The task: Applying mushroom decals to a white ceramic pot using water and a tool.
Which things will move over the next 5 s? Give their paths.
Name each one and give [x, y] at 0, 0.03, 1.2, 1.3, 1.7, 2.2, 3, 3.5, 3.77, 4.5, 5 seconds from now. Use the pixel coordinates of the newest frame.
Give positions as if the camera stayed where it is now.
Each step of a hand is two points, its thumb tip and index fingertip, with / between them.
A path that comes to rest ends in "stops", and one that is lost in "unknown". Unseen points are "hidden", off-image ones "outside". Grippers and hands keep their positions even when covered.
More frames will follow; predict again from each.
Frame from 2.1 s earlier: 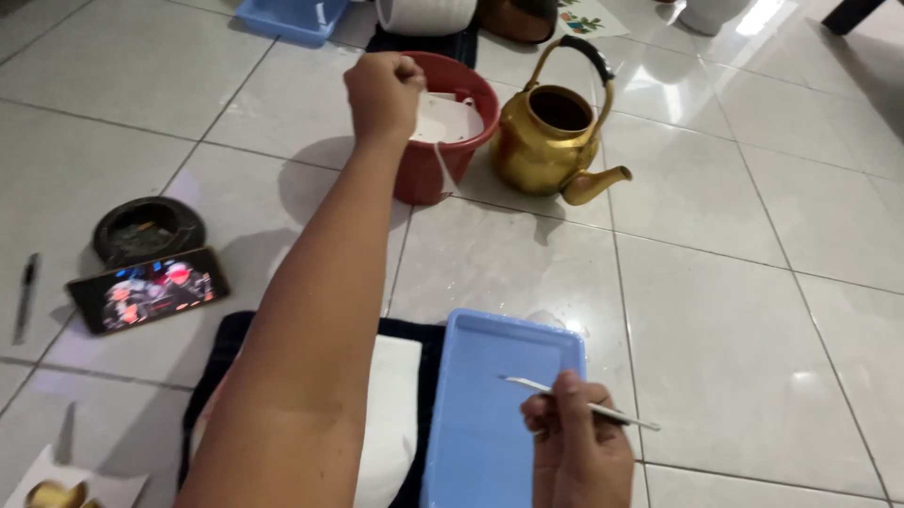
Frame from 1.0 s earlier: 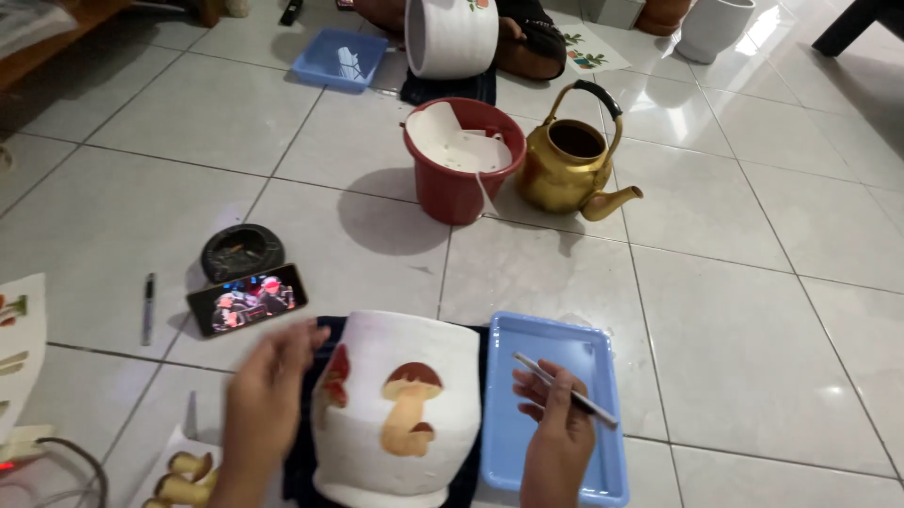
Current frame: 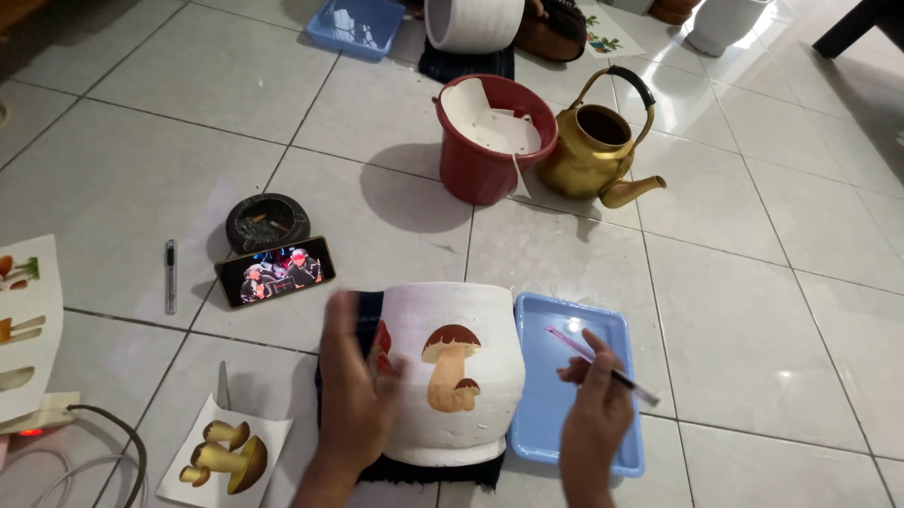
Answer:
slim silver craft knife: [603, 367] [606, 367] [513, 390] [509, 389] [508, 383] [506, 381] [510, 384] [500, 401] [497, 408] [503, 407] [527, 368]
left hand: [406, 361]/[348, 302] [429, 370]/[361, 293] [461, 430]/[445, 340] [461, 431]/[439, 338] [463, 433]/[439, 337] [465, 434]/[438, 337] [461, 429]/[436, 339] [459, 427]/[436, 337] [460, 428]/[437, 338] [460, 427]/[438, 338] [462, 423]/[450, 326]
right hand: [600, 360]/[582, 340] [606, 359]/[587, 340] [499, 380]/[502, 350] [494, 379]/[494, 352] [489, 378]/[484, 350] [487, 375]/[479, 348] [490, 382]/[481, 353] [478, 400]/[475, 368] [473, 406]/[474, 374] [481, 401]/[481, 372] [507, 359]/[504, 336]

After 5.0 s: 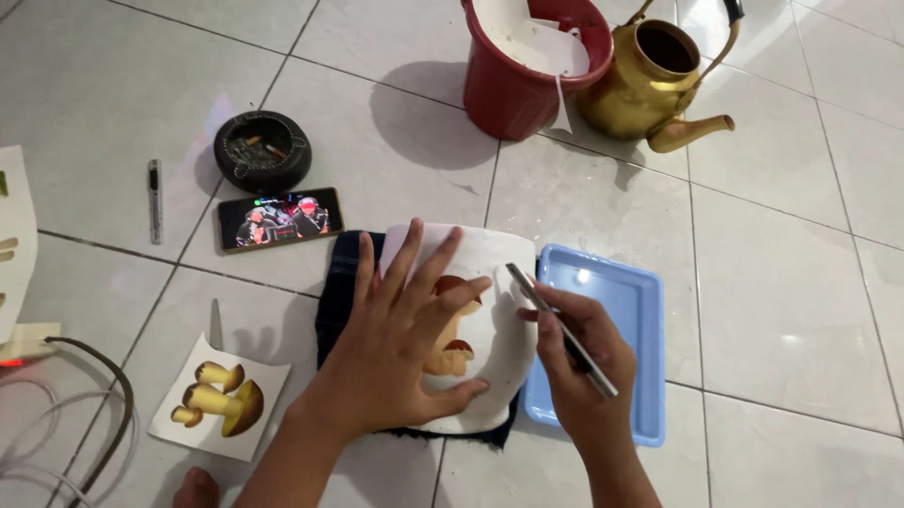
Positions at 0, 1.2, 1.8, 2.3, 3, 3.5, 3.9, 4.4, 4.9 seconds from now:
white ceramic pot with mushroom decals: [452, 329] [447, 321] [447, 321] [447, 321] [447, 321] [447, 321] [447, 321] [465, 324] [477, 330]
slim silver craft knife: [562, 330] [728, 344] [652, 342] [655, 348] [633, 333] [648, 356] [630, 366] [584, 356] [577, 378]
smartphone playing a video: [280, 220] [280, 220] [280, 220] [280, 220] [270, 215] [270, 187] [266, 181] stops
left hand: [484, 387]/[481, 278] [590, 74]/[587, 62] [539, 10]/outside [308, 89]/[283, 56] [242, 259]/[221, 186] [240, 228]/[205, 148] [356, 283]/[301, 197] [439, 323]/[376, 222] [383, 267]/[398, 267]
right hand: [540, 319]/[539, 292] [728, 314]/[700, 295] [670, 328]/[645, 314] [664, 339]/[644, 319] [629, 330]/[633, 316] [638, 335]/[640, 324] [612, 334]/[622, 321] [575, 329]/[571, 318] [575, 335]/[559, 322]

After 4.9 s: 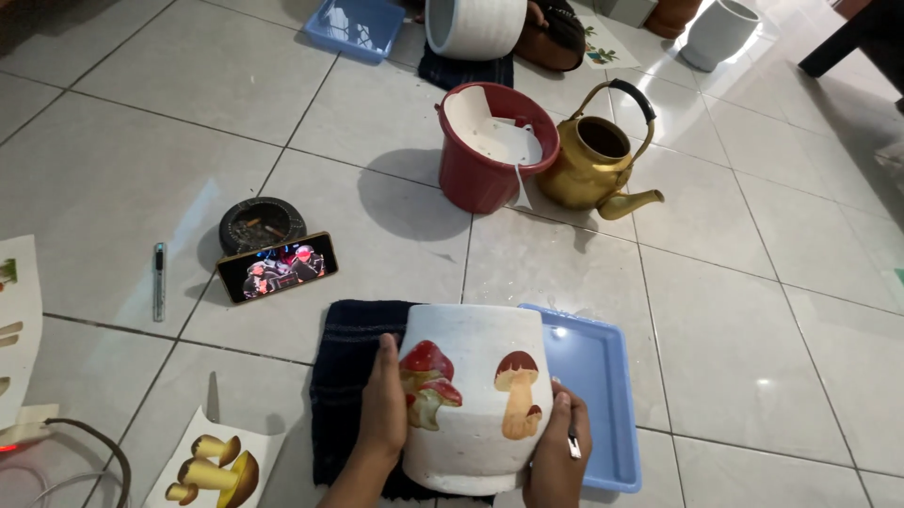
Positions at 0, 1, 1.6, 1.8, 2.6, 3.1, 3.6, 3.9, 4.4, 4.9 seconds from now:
slim silver craft knife: [571, 437] [608, 329] [570, 346] [559, 346] [554, 345] [560, 340] [568, 350] [572, 354] [575, 363] [582, 350]
left hand: [384, 342]/[395, 340] [482, 424]/[485, 345] [483, 447]/[473, 360] [482, 448]/[474, 363] [481, 448]/[473, 363] [479, 446]/[473, 361] [478, 450]/[469, 363] stops
right hand: [565, 396]/[549, 384] [592, 327]/[580, 314] [542, 343]/[548, 348] [536, 342]/[545, 348] [531, 347]/[539, 348] [537, 339]/[544, 343] [542, 344]/[552, 350] [547, 346]/[556, 354] [552, 351]/[560, 361] [579, 339]/[574, 350]

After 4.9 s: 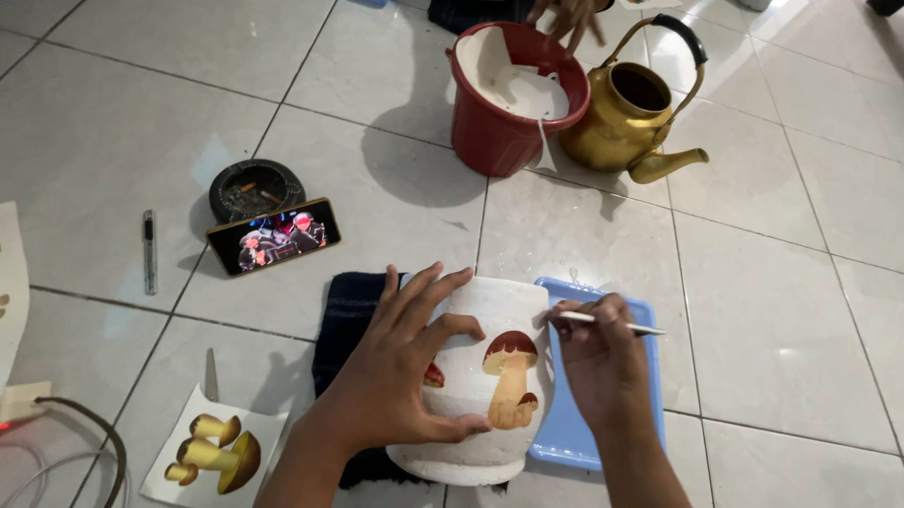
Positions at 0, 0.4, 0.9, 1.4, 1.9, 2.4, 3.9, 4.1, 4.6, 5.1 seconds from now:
white ceramic pot with mushroom decals: [469, 380] [470, 376] [468, 376] [467, 379] [465, 379] [465, 379] [430, 355] stops
slim silver craft knife: [605, 322] [575, 377] [525, 397] [508, 409] [511, 425] [518, 412] [695, 371] [706, 371] [631, 364] [645, 367]
left hand: [483, 426]/[473, 334] [481, 425]/[472, 331] [479, 431]/[479, 317] [483, 431]/[476, 319] [479, 429]/[474, 320] [479, 429]/[474, 317] [511, 230]/[510, 222] [534, 152]/[543, 147] [484, 57]/outside [543, 45]/outside
right hand: [602, 309]/[595, 321] [565, 360]/[564, 343] [506, 386]/[514, 351] [491, 394]/[495, 365] [490, 416]/[498, 388] [494, 403]/[503, 371] [687, 343]/[677, 322] [697, 343]/[679, 328] [648, 360]/[631, 343] [656, 348]/[638, 341]

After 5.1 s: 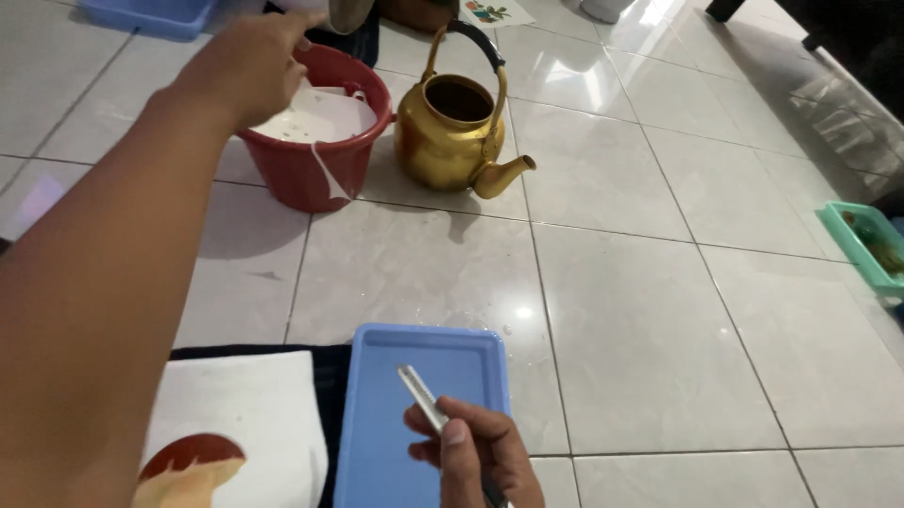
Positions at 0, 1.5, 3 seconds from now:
white ceramic pot with mushroom decals: [233, 437] [239, 457] [227, 487]
slim silver craft knife: [452, 435] [414, 463] [430, 504]
left hand: [303, 72]/[316, 18] outside/[124, 443] outside/[118, 452]
right hand: [458, 410]/[449, 400] [398, 434]/[395, 416] [424, 475]/[439, 437]

